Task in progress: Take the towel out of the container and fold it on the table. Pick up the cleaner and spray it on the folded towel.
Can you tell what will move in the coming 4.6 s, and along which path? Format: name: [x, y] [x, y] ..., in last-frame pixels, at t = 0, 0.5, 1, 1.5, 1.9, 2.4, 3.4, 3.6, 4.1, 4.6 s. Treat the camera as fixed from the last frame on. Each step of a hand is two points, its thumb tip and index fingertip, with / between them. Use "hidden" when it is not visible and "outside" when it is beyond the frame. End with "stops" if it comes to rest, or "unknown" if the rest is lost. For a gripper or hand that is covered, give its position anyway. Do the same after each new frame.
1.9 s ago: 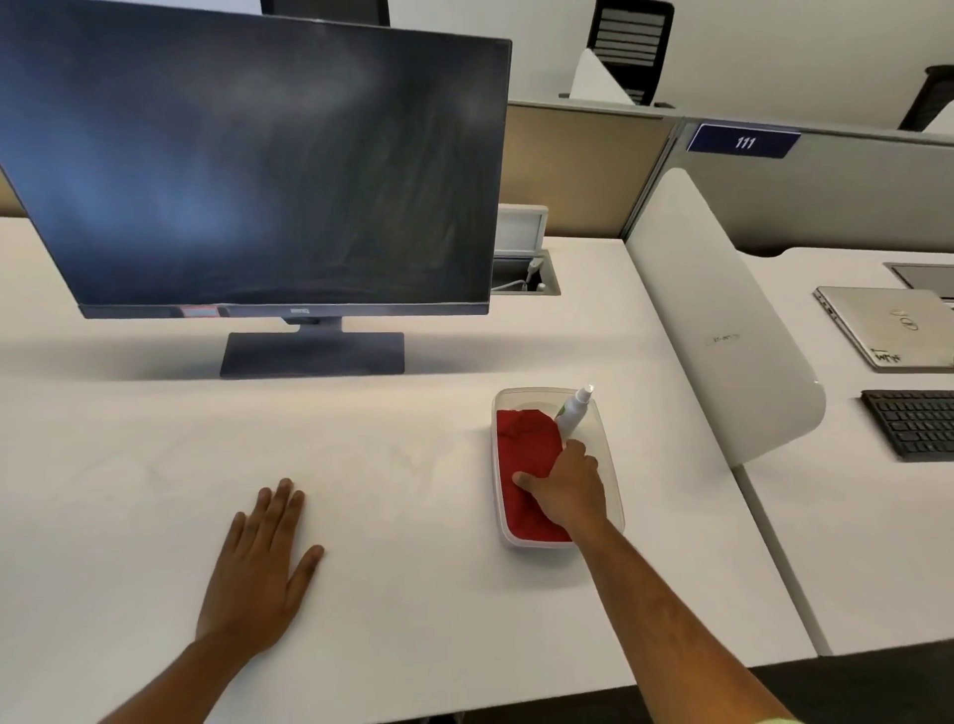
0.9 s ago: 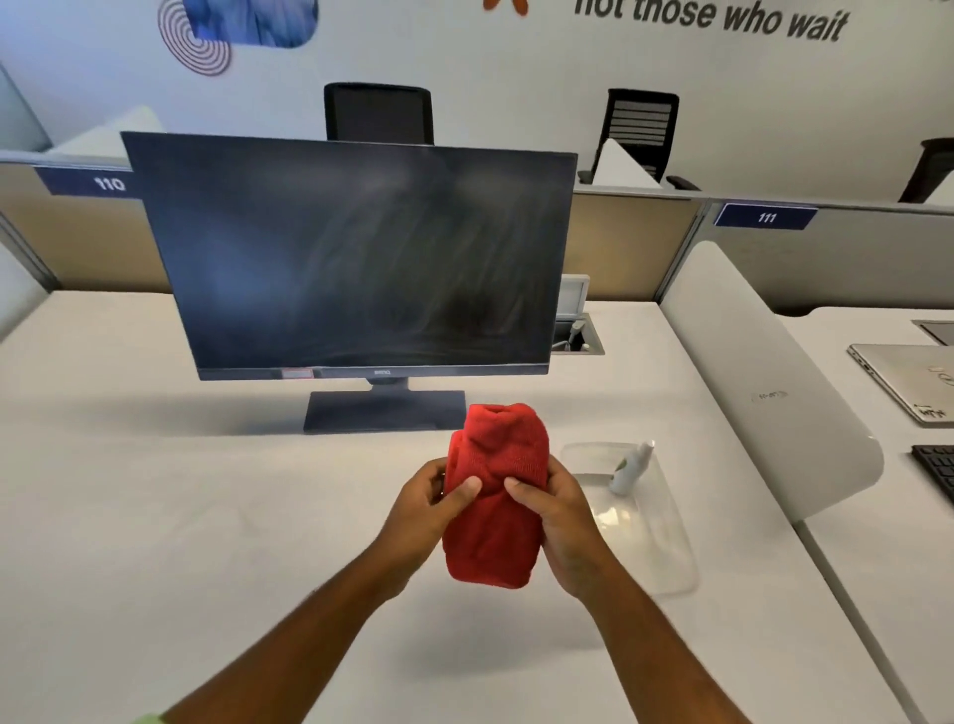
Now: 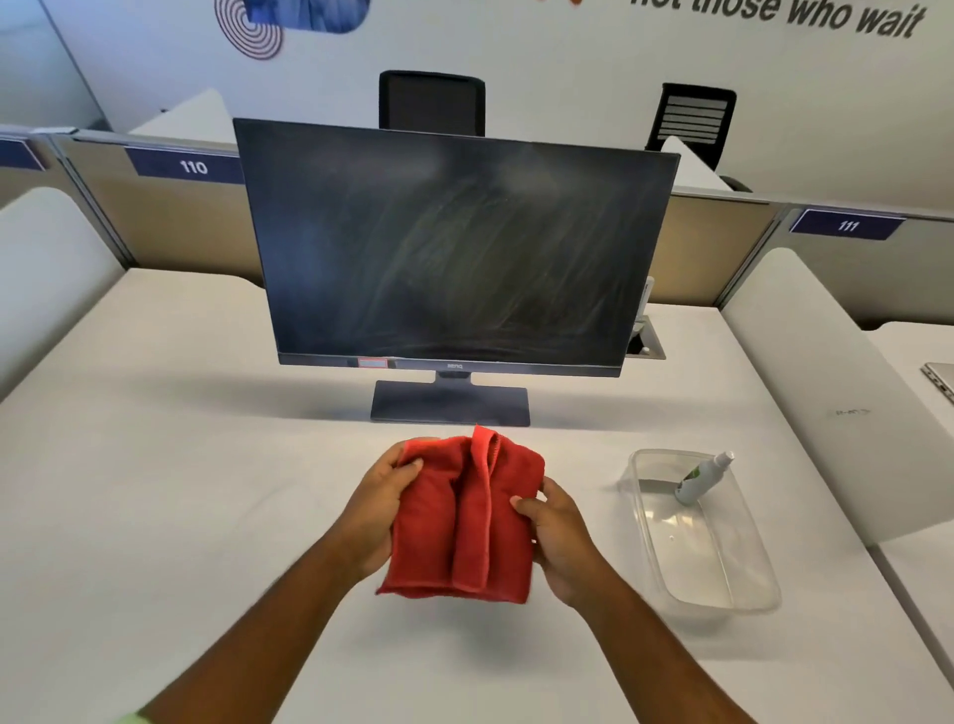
red towel: [464, 518] [461, 570] [444, 564] [432, 565] stops
small white spray bottle: [702, 479] [702, 479] [702, 479] [702, 479] [702, 479] [702, 479] [702, 479] [708, 474] [700, 468] [681, 447]
left hand: [420, 464]/[434, 451] [386, 540]/[382, 489] [389, 550]/[398, 502] [395, 511]/[390, 508] [381, 514]/[377, 528] [396, 530]/[375, 517] [436, 555]/[416, 501] [452, 557]/[432, 497] [459, 555]/[432, 497] [451, 556]/[436, 497]
right hand: [516, 500]/[508, 478] [503, 519]/[523, 519] [458, 518]/[463, 517] [418, 544]/[413, 538] [421, 544]/[424, 539] [450, 530]/[435, 521] [603, 482]/[623, 461] [689, 471]/[715, 472] [704, 454]/[714, 464] [688, 440]/[698, 436]

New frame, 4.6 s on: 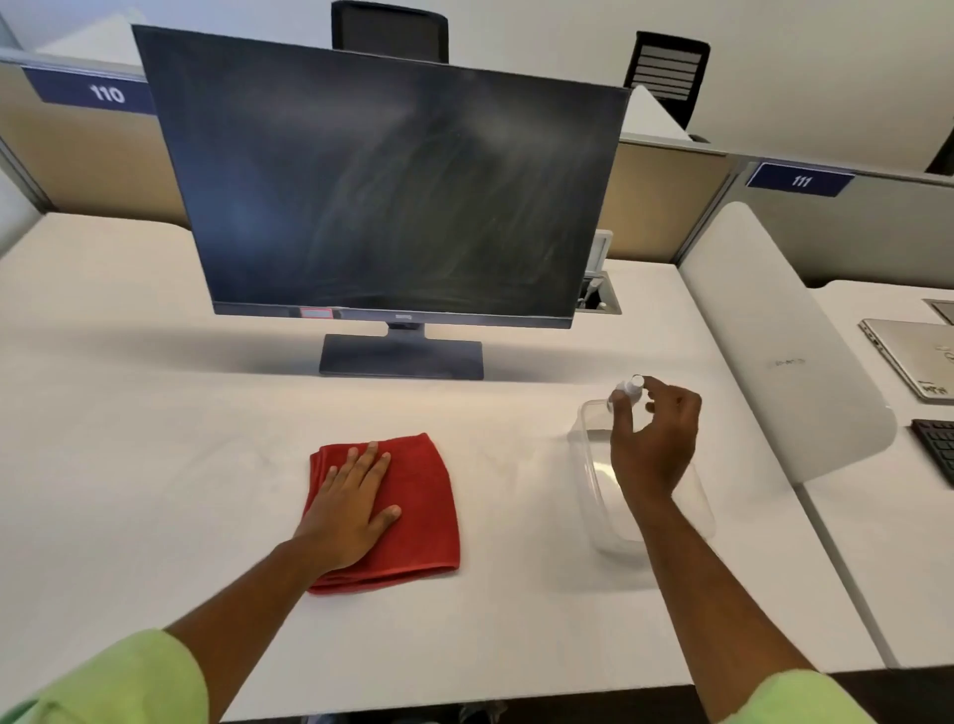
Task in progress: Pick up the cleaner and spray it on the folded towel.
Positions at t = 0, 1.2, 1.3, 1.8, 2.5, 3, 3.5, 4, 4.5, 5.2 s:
small white spray bottle: [626, 396] [344, 476] [353, 474] [404, 464] [382, 489] [366, 480] [415, 458] [433, 494] [374, 534] [452, 536]
left hand: [398, 504]/[384, 449] [369, 494]/[344, 431] [377, 495]/[352, 424] [415, 495]/[376, 424] [327, 532]/[318, 473] [327, 532]/[317, 469] [327, 532]/[319, 470] [328, 533]/[318, 468] [328, 542]/[318, 467] [327, 542]/[318, 468]
right hand: [629, 385]/[639, 382] [333, 460]/[363, 405] [341, 459]/[364, 404] [378, 459]/[388, 406] [381, 507]/[375, 452] [370, 489]/[369, 444] [422, 472]/[421, 431] [443, 516]/[439, 465] [387, 553]/[377, 495] [460, 550]/[460, 503]

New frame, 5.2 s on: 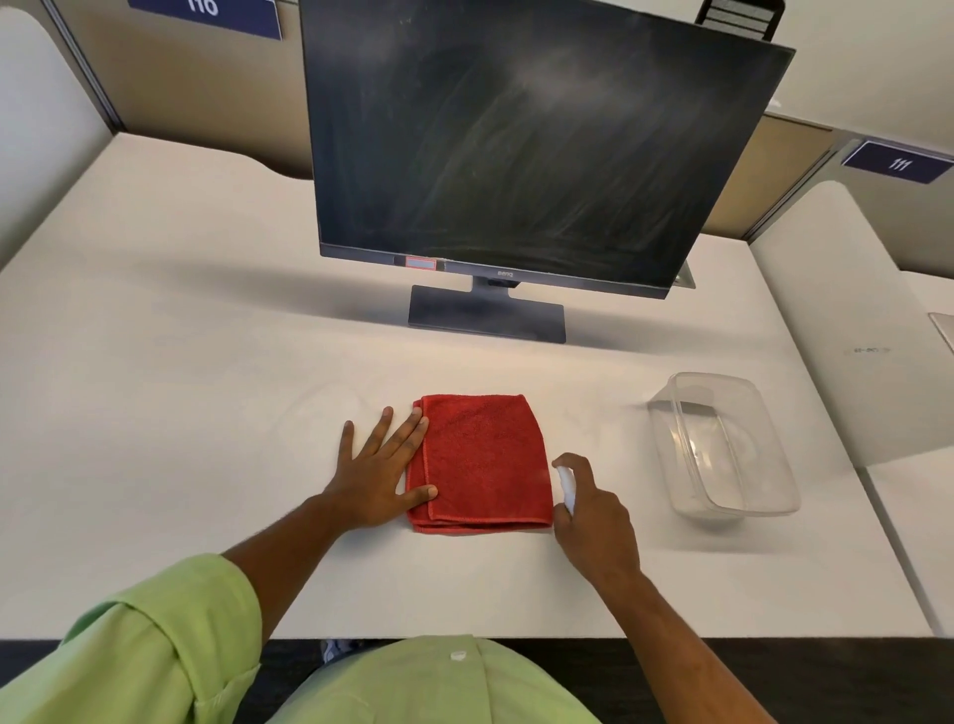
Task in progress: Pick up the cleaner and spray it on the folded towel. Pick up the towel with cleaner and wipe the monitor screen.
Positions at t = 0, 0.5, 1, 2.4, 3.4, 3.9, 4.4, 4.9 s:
red towel: [480, 463] [480, 463] [480, 463] [481, 463] [511, 411] [498, 374] [489, 383] [514, 355]
small white spray bottle: [566, 490] [561, 457] [694, 410] [635, 412] stops
left hand: [437, 487]/[422, 416] [439, 483]/[423, 414] [467, 459]/[465, 412] [466, 435]/[419, 387] [504, 367]/[504, 366] [467, 298]/[478, 300] [437, 317]/[420, 311] [476, 379]/[462, 365]
right hand: [560, 504]/[560, 460] [542, 458]/[555, 418] [683, 388]/[690, 386] [575, 459]/[594, 439] [529, 380]/[525, 367] [559, 379]/[554, 355] [543, 364]/[542, 349] [553, 349]/[570, 323]

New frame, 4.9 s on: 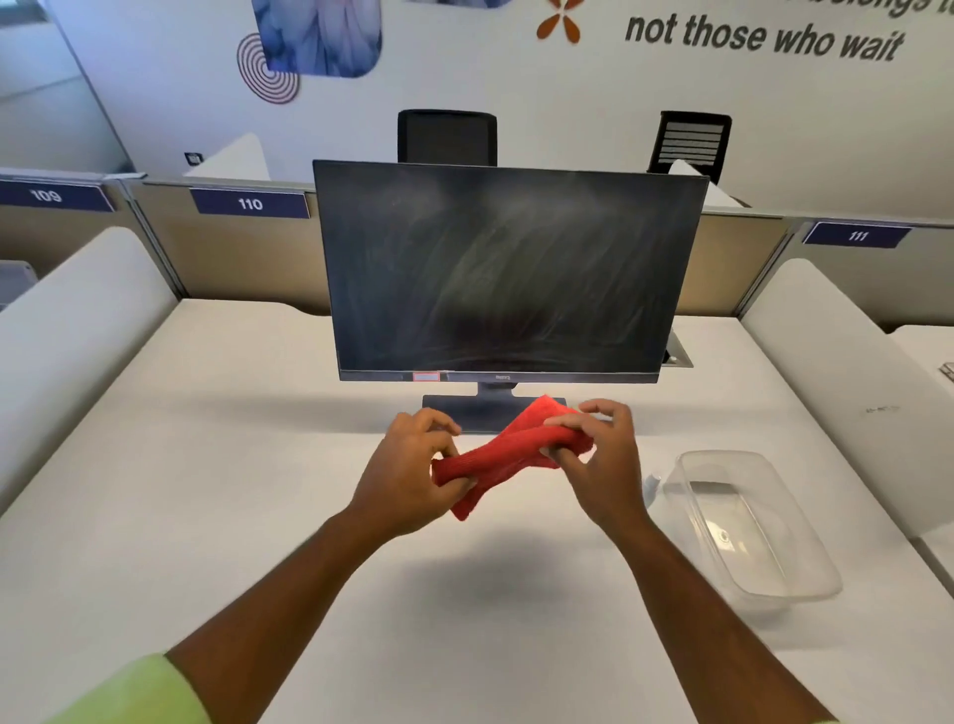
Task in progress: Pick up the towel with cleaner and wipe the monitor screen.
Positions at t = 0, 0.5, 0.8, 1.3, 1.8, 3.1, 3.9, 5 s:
red towel: [510, 452] [501, 458] [516, 424] [459, 226] [410, 184] [366, 326] [358, 281] [377, 254]
left hand: [475, 479]/[461, 467] [545, 513]/[538, 463] [447, 414]/[448, 414] [288, 189]/[284, 156] [325, 205]/[311, 150] [297, 167]/[317, 152] [297, 164]/[319, 164] [295, 182]/[317, 163]
right hand: [547, 443]/[560, 417] [545, 441]/[492, 454] [547, 395]/[502, 390] [455, 204]/[477, 167] [384, 222]/[390, 164] [367, 362]/[330, 328] [353, 322]/[323, 283] [377, 296]/[351, 252]

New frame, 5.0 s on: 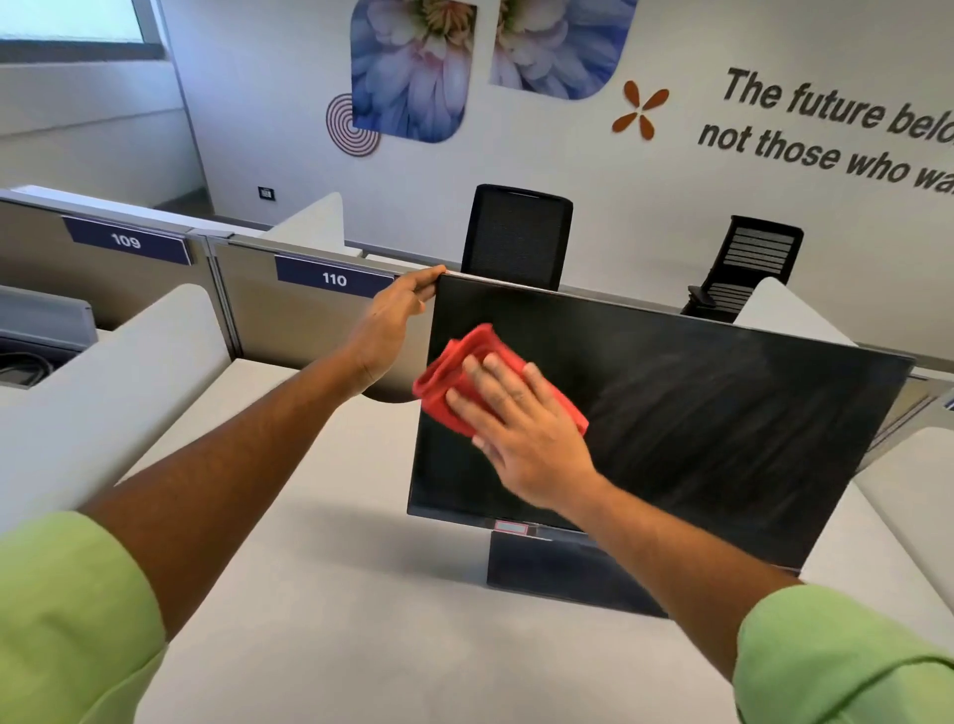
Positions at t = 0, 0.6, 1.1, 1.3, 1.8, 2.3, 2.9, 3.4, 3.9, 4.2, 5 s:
red towel: [492, 388] [453, 494] [575, 536] [551, 533] [449, 515] [546, 535] [448, 517] [549, 536] [619, 556] [635, 547] [607, 487]
left hand: [417, 299]/[442, 277] [418, 287]/[436, 271] [420, 289]/[443, 273] [418, 293]/[444, 275] [417, 289]/[440, 274] [422, 284]/[443, 274] [435, 305]/[444, 276] [445, 306]/[450, 275] [450, 350]/[424, 296] [552, 466]/[610, 419] [593, 446]/[569, 468]
right hand: [477, 432]/[461, 381] [455, 534]/[418, 490] [588, 579]/[539, 529] [552, 584]/[519, 526] [470, 558]/[430, 509] [545, 598]/[520, 532] [475, 555]/[434, 512] [578, 585]/[543, 537] [644, 563]/[626, 544] [650, 537]/[647, 488] [644, 469]/[634, 443]

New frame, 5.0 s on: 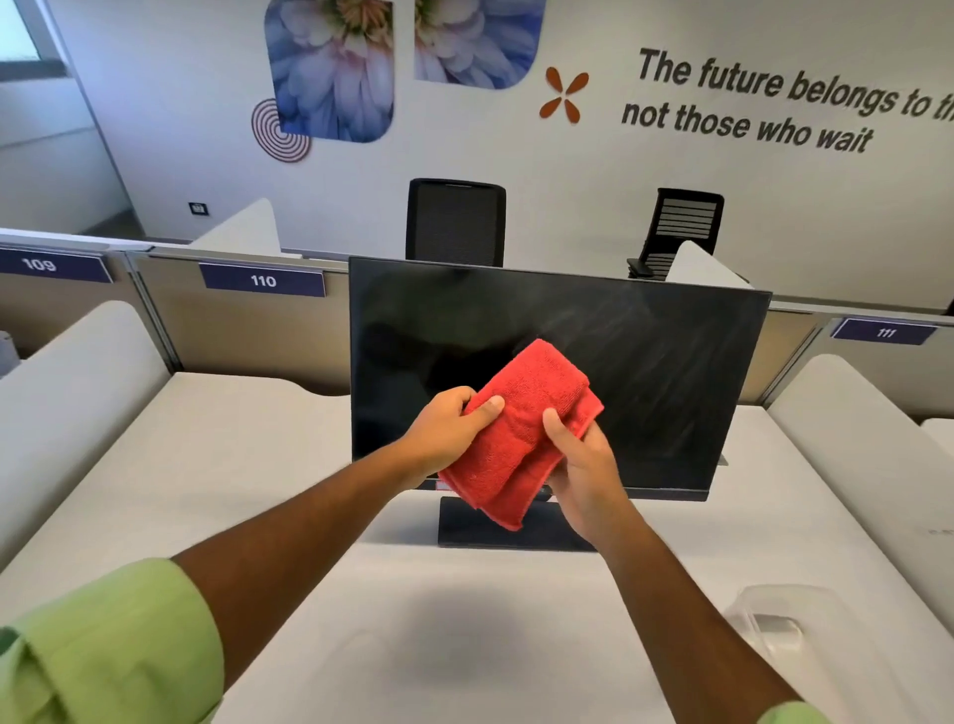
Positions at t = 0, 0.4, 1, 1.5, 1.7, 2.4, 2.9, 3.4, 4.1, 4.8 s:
red towel: [520, 431] [614, 282] [536, 331] [484, 441] [532, 315] [478, 475] [506, 356] [527, 373] [453, 486] [455, 358]
left hand: [503, 397]/[488, 421] [432, 277]/[418, 239] [422, 291]/[418, 257] [393, 290]/[416, 256] [394, 292]/[416, 256] [394, 290]/[415, 259] stops
right hand: [547, 409]/[542, 391] [608, 303]/[621, 289] [516, 340]/[497, 303] [471, 454]/[438, 436] [521, 325]/[491, 289] [466, 497]/[430, 481] [492, 372]/[464, 334] [516, 385]/[483, 358] [440, 516]/[403, 478] [438, 371]/[414, 328]

